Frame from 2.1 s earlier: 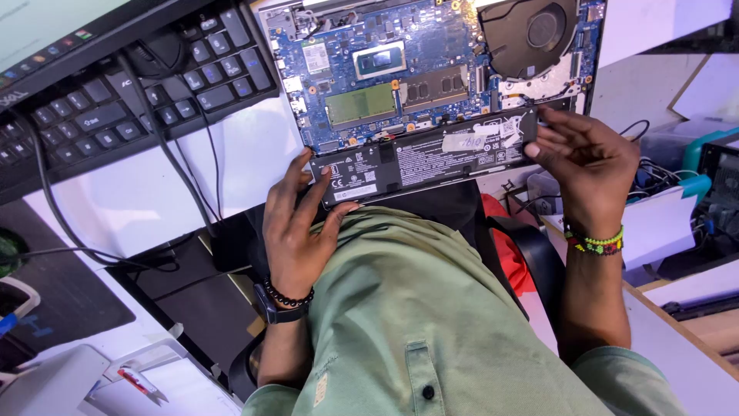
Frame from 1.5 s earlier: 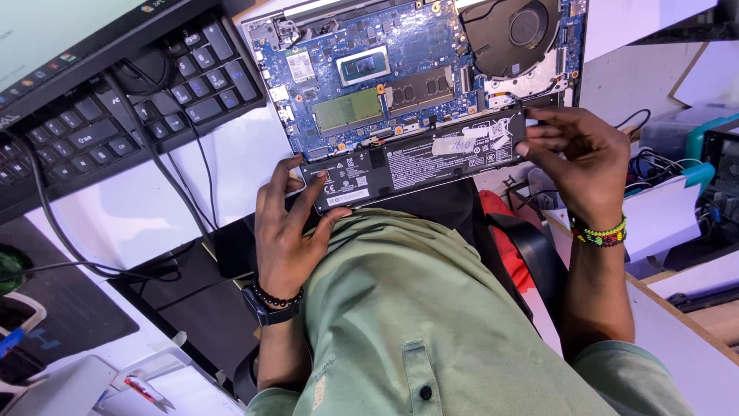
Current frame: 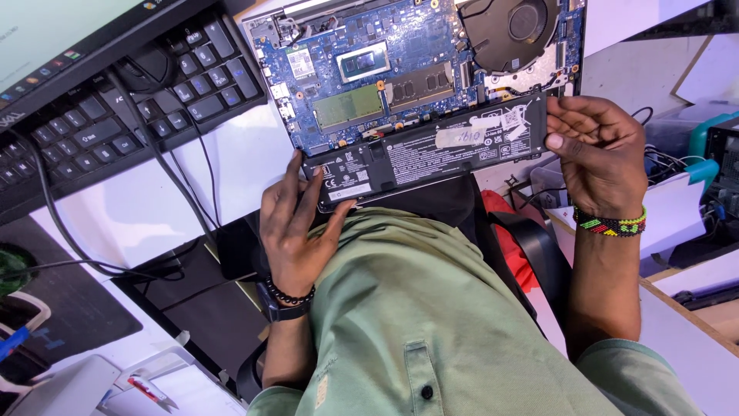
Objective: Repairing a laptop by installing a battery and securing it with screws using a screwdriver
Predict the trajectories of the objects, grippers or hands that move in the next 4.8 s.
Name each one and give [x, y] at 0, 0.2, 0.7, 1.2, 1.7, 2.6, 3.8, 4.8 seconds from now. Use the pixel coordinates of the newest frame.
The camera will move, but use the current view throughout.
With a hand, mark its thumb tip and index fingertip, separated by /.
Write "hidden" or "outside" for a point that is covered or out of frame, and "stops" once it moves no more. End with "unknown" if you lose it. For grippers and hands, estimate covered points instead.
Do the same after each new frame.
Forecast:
left hand: [351, 196]/[321, 169] [354, 194]/[327, 168] [356, 208]/[335, 175] [347, 201]/[335, 172] [341, 201]/[334, 175] [348, 207]/[331, 179] [350, 204]/[331, 175] [354, 201]/[334, 173]
right hand: [548, 144]/[565, 101] [542, 144]/[556, 103] [535, 142]/[553, 108] [530, 132]/[548, 107] [529, 131]/[544, 108] [525, 138]/[544, 113] [528, 129]/[544, 110] [537, 121]/[555, 101]

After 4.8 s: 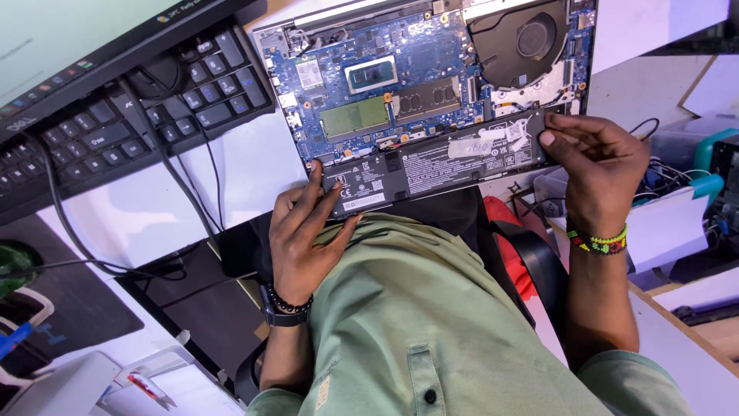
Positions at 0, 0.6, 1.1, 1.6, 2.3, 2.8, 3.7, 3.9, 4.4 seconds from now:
black laptop battery: [433, 164] [431, 178] [430, 176] [434, 177] [453, 213] [473, 222] [430, 205] [428, 196] [427, 182]
left hand: [357, 211]/[339, 184] [352, 217]/[342, 188] [353, 215]/[340, 184] [360, 218]/[329, 179] [354, 254]/[337, 243] [370, 258]/[353, 242] [349, 235]/[312, 211] [336, 223]/[309, 200] [346, 220]/[308, 198]
right hand: [541, 136]/[559, 117] [553, 102]/[556, 98] [558, 107]/[553, 95] [530, 162]/[548, 143] [530, 196]/[554, 163] [549, 192]/[556, 191] [490, 217]/[541, 156] [489, 219]/[542, 145] [487, 201]/[538, 128]

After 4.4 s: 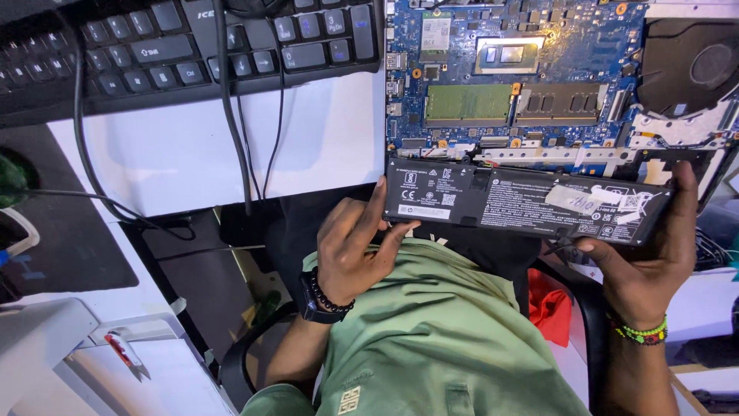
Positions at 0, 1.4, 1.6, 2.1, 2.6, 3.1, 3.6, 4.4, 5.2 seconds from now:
black laptop battery: [525, 202] [508, 235] [513, 232] [516, 214] [515, 196] [503, 218] [403, 260] [451, 264] [469, 259]
left hand: [409, 222]/[380, 186] [395, 266]/[352, 227] [398, 250]/[360, 221] [421, 251]/[376, 195] [425, 234]/[383, 177] [394, 260]/[343, 192] [332, 269]/[280, 219] [370, 274]/[370, 260] [394, 266]/[384, 259]
right hand: [584, 241]/[686, 170] [591, 281]/[668, 198] [599, 263]/[696, 194] [616, 239]/[679, 204] [618, 218]/[660, 180] [627, 247]/[656, 217] [503, 298]/[536, 267] [546, 262]/[548, 253] [567, 264]/[562, 235]

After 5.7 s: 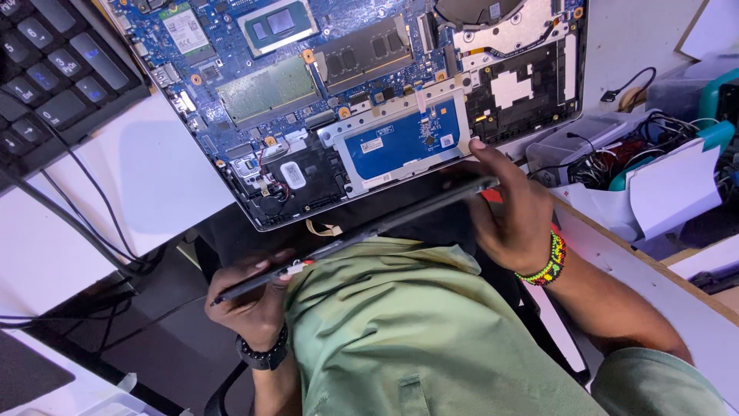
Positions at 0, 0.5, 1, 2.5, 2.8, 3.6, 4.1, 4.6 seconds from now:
black laptop battery: [360, 237] [352, 300] [346, 290] [364, 281] [386, 276] [415, 170] [400, 150] [394, 164]
left hand: [285, 271]/[263, 270] [237, 385]/[240, 345] [224, 377]/[243, 333] [237, 361]/[259, 318] [251, 352]/[277, 310] [328, 238]/[237, 186] [325, 219]/[224, 177] [312, 235]/[215, 179]
right hand: [474, 190]/[481, 149] [463, 247]/[440, 229] [495, 144]/[540, 125] [484, 154]/[508, 147] [543, 224]/[492, 193] [500, 181]/[589, 91] [494, 151]/[563, 83] [486, 174]/[560, 101]

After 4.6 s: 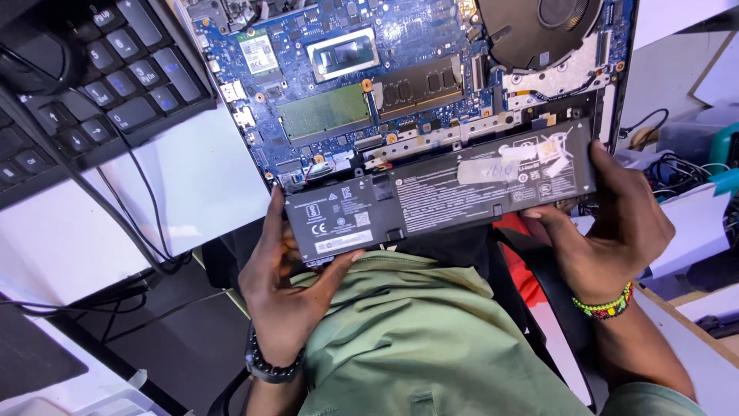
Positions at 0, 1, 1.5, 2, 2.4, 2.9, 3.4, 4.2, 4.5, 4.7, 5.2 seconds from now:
black laptop battery: [441, 194] [415, 189] [411, 188] [432, 178] [426, 179] [445, 179] [474, 169] [466, 161] [461, 161] stops
left hand: [354, 254]/[272, 195] [338, 247]/[254, 191] [332, 249]/[250, 192] [349, 244]/[264, 187] [348, 242]/[269, 186] [358, 249]/[278, 202] [386, 242]/[319, 186] [383, 233]/[313, 180] [374, 225]/[325, 183] [375, 227]/[317, 186] [354, 232]/[316, 207]
right hand: [525, 211]/[605, 151] [524, 195]/[567, 148] [513, 195]/[564, 147] [542, 186]/[590, 149] [534, 186]/[579, 156] [554, 184]/[600, 137] [580, 167]/[628, 124] [569, 165]/[612, 123] [561, 166]/[607, 127] stops

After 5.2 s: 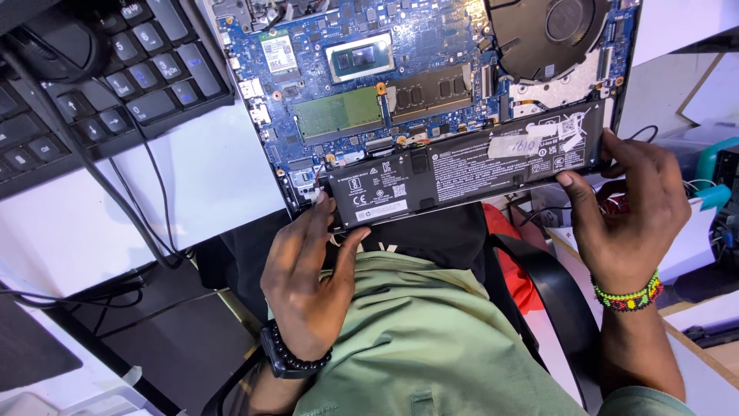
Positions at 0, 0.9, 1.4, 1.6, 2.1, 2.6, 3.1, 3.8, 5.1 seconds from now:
black laptop battery: [466, 166] [472, 163] [471, 162] [470, 162] [470, 163] [472, 165] [471, 167] [481, 169] [467, 175]
left hand: [363, 230]/[328, 204] [361, 230]/[331, 200] [358, 227]/[327, 201] [358, 224]/[328, 201] [357, 224]/[332, 199] [358, 226]/[333, 206] [405, 237]/[403, 221] [515, 213]/[533, 187] [396, 248]/[418, 217]
right hand: [563, 172]/[606, 135] [567, 170]/[610, 136] [565, 169]/[609, 136] [567, 169]/[611, 135] [567, 167]/[608, 138] [569, 173]/[606, 142] [598, 162]/[623, 140] [589, 161]/[587, 137] [608, 154]/[669, 123]

